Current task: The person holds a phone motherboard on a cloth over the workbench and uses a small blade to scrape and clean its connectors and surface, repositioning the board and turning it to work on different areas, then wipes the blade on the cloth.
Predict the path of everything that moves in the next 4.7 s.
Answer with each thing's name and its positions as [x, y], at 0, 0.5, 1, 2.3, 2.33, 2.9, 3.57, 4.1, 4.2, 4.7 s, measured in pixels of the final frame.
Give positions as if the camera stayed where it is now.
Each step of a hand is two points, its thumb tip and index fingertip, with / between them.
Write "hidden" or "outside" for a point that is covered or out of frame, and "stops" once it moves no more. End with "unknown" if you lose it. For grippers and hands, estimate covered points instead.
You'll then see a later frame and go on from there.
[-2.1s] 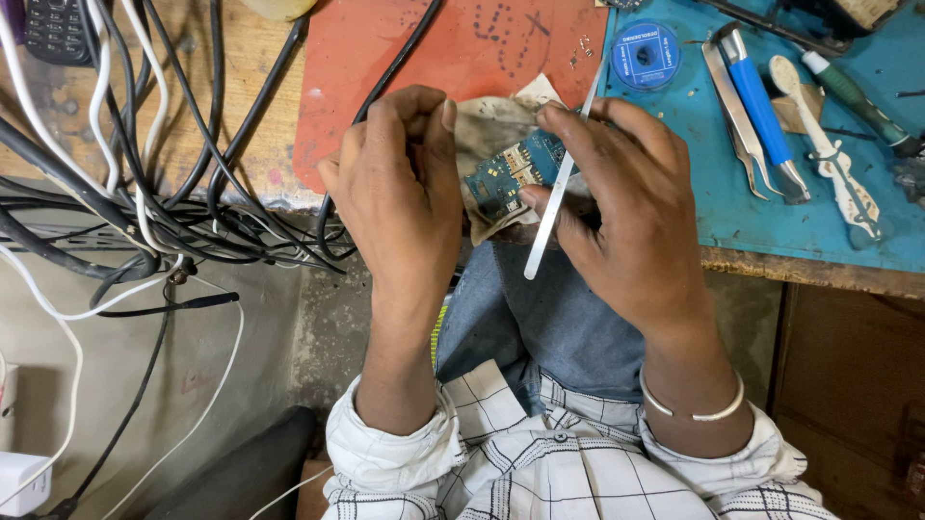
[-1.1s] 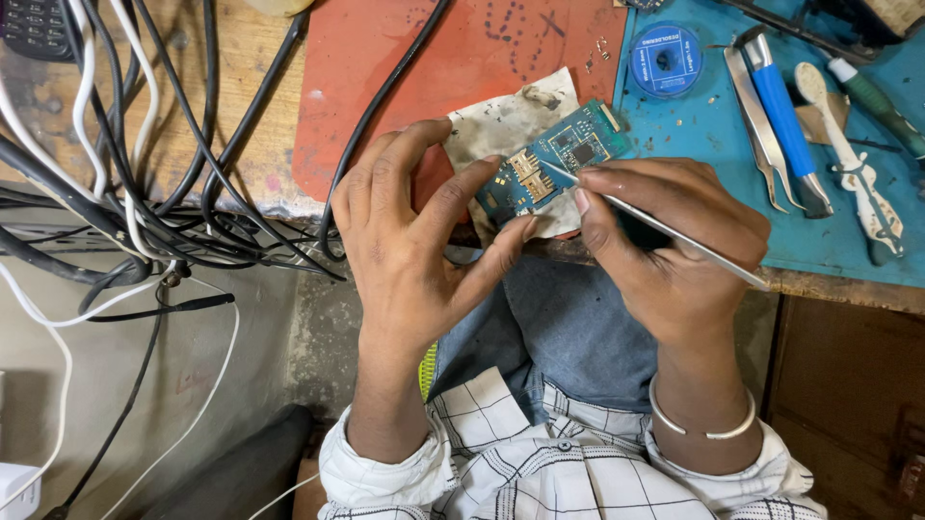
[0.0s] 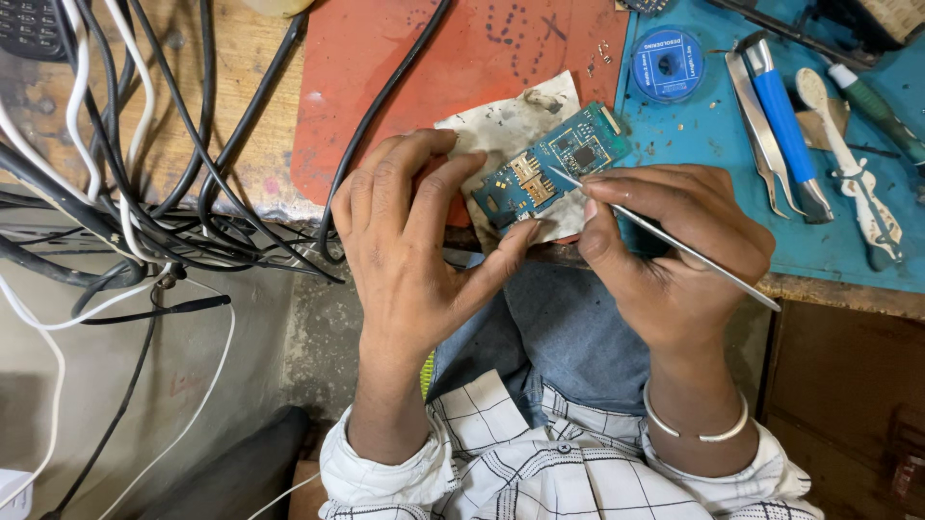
silver scalpel blade: [663, 237] [629, 264] [616, 255] [630, 260] [634, 260] [616, 259] [636, 272] [634, 244] [607, 257] [602, 268]
left hand: [529, 223]/[475, 163] [529, 233]/[475, 185] [532, 233]/[475, 186] [531, 231]/[495, 182] [531, 231]/[496, 183] [537, 231]/[497, 181] [520, 248]/[490, 227] [503, 225]/[474, 203] [518, 232]/[476, 200] [518, 236]/[480, 195]
right hand: [580, 201]/[599, 180] [545, 230]/[559, 214] [539, 223]/[553, 207] [543, 228]/[563, 213] [544, 226]/[565, 211] [557, 226]/[568, 211] [550, 263]/[564, 248] [556, 216]/[578, 207] [540, 223]/[560, 217] [533, 237]/[554, 222]

